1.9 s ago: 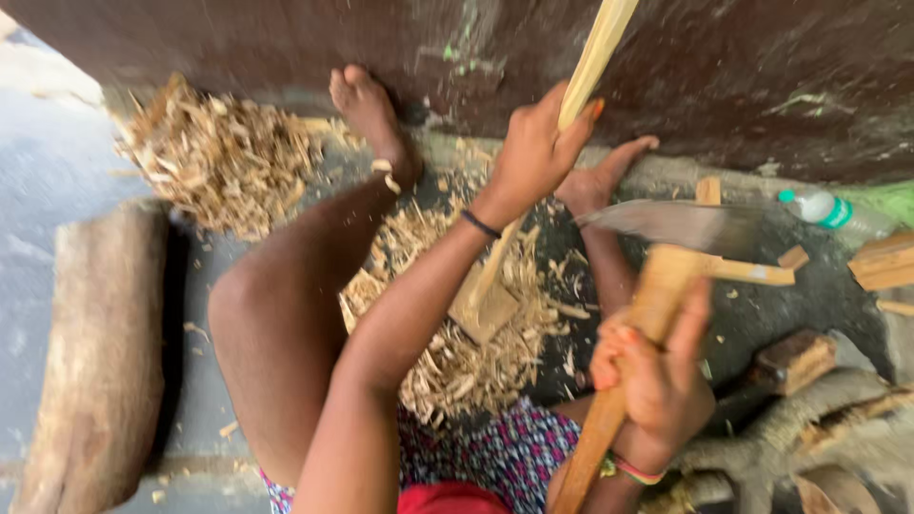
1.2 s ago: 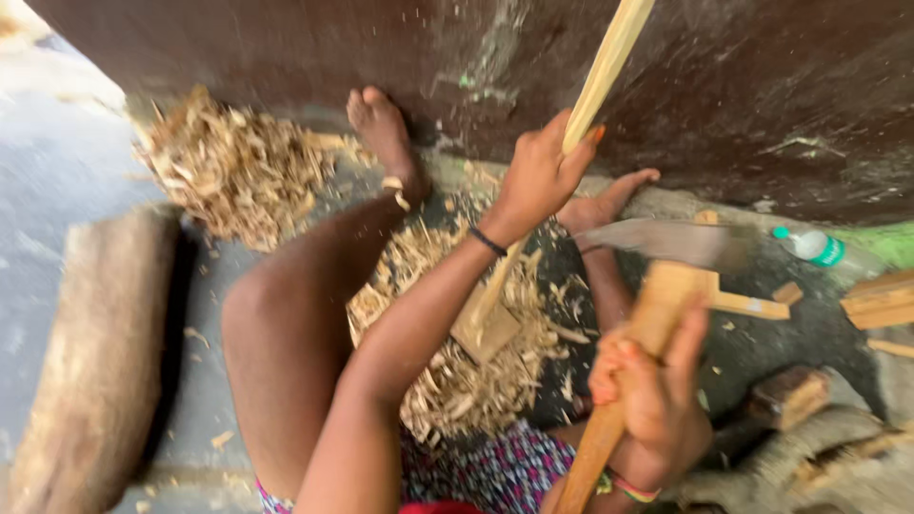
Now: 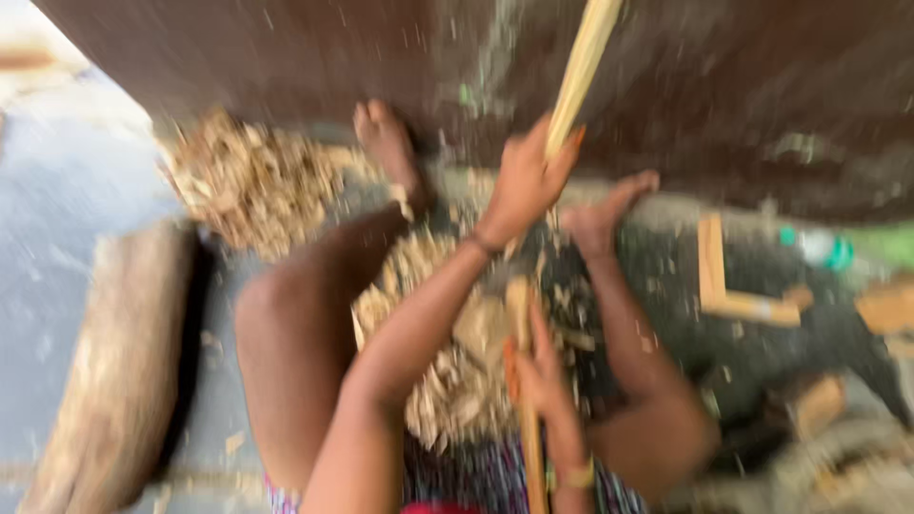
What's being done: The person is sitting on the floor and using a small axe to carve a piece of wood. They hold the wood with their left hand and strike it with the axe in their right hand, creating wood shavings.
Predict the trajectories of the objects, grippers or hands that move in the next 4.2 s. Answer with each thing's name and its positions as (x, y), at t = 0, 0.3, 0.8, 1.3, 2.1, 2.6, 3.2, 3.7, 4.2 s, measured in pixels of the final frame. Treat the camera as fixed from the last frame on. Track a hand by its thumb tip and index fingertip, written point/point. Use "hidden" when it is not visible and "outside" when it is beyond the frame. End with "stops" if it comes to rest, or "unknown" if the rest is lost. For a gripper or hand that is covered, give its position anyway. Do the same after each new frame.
long pale wooden stick: (551, 150) (549, 155) (544, 148) (557, 153) (533, 140) (533, 154) (525, 153) (522, 144) (534, 167)
small wooden-handled axe: (527, 374) (634, 347) (528, 357) (533, 360) (514, 371) (638, 342) (586, 339) (524, 373) (591, 353)
left hand: (573, 141)/(567, 117) (571, 150)/(567, 141) (562, 144)/(560, 134) (578, 144)/(578, 129) (556, 125)/(554, 110) (556, 132)/(552, 126) (551, 121)/(546, 113) (539, 123)/(538, 114) (564, 134)/(557, 124)
right hand: (506, 339)/(526, 286) (618, 348)/(679, 293) (518, 337)/(547, 282) (519, 336)/(553, 285) (505, 345)/(526, 288) (610, 359)/(678, 295) (569, 331)/(622, 277) (509, 347)/(529, 287) (567, 349)/(617, 293)

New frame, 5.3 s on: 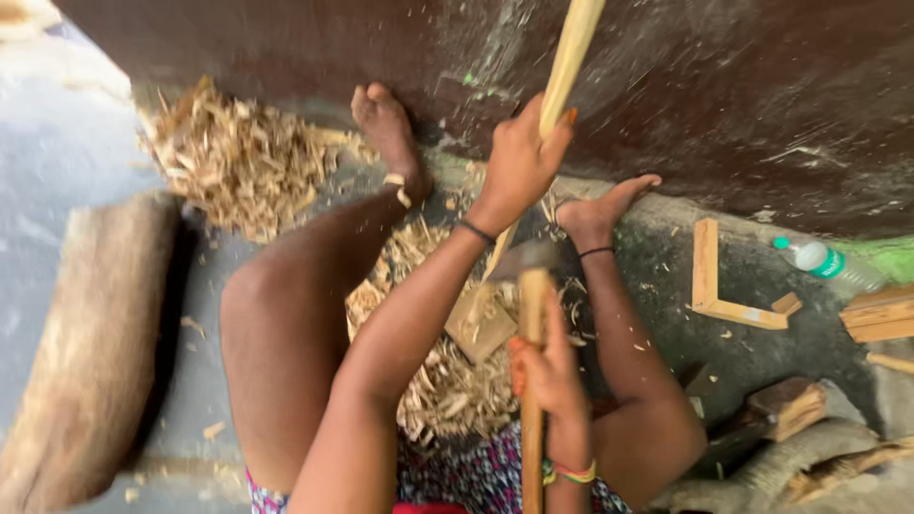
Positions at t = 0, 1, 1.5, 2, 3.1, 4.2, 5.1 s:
long pale wooden stick: (544, 138) (571, 171) (546, 176) (522, 169) (552, 157) (563, 159) (527, 157)
small wooden-handled axe: (533, 364) (552, 391) (549, 420) (542, 407) (602, 349) (536, 373) (512, 377)
left hand: (566, 116)/(565, 105) (603, 157)/(604, 134) (582, 166)/(582, 164) (559, 152)/(552, 154) (582, 156)/(585, 163) (583, 169)/(593, 166) (553, 148)/(554, 155)
right hand: (523, 337)/(555, 280) (547, 353)/(568, 308) (545, 362)/(560, 329) (536, 352)/(551, 316) (598, 341)/(650, 291) (523, 339)/(553, 291) (495, 349)/(518, 295)

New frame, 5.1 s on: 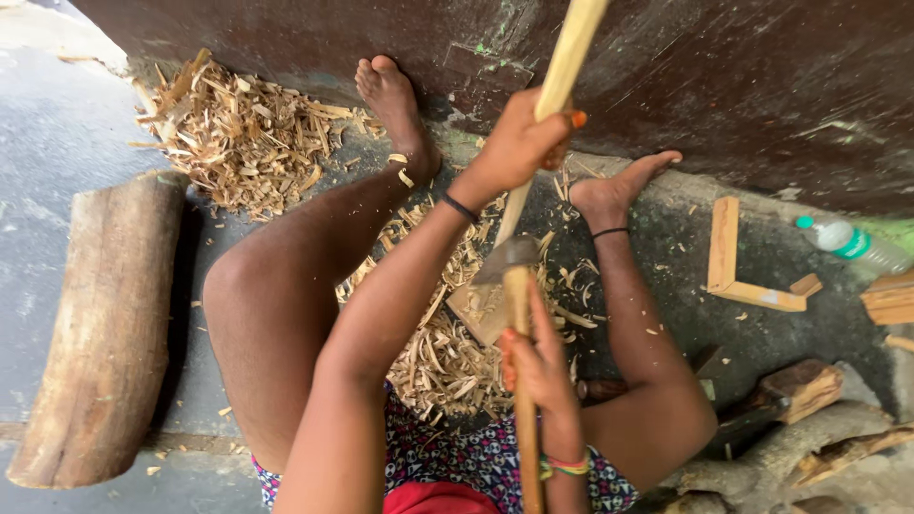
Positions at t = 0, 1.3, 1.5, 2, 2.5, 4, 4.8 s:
long pale wooden stick: (541, 128) (571, 117) (551, 114) (566, 125) (556, 128) (544, 126) (548, 132)
small wooden-handled axe: (523, 357) (538, 349) (544, 343) (555, 343) (693, 355) (662, 334) (694, 352)
left hand: (569, 119)/(570, 126) (592, 125)/(598, 127) (575, 118)/(576, 127) (597, 126)/(593, 131) (589, 122)/(581, 130) (580, 114)/(566, 125) (586, 120)/(574, 127)
right hand: (505, 329)/(528, 273) (524, 321)/(549, 265) (530, 315)/(562, 257) (552, 333)/(572, 290) (664, 373)/(764, 308) (631, 344)/(706, 284) (661, 372)/(757, 299)

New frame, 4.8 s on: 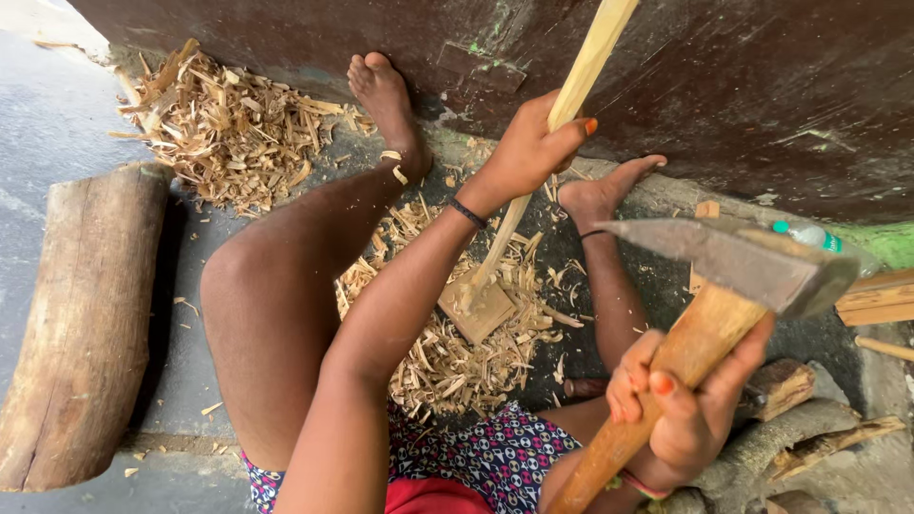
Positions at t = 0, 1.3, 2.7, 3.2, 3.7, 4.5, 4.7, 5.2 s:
small wooden-handled axe: (688, 354) (577, 354) (530, 364) (561, 357) (660, 351) (687, 360) (573, 353) (532, 379)
left hand: (589, 125)/(577, 132) (589, 127)/(582, 126) (571, 116)/(570, 113) (577, 113)/(571, 110) (578, 115)/(569, 120) (573, 112)/(564, 115) (574, 109)/(567, 102) (595, 137)/(590, 122)
right hand: (656, 372)/(750, 304) (563, 342)/(618, 285) (517, 334)/(547, 271) (549, 344)/(593, 282) (646, 364)/(734, 306) (660, 381)/(753, 314) (546, 341)/(575, 299) (524, 352)/(552, 296)

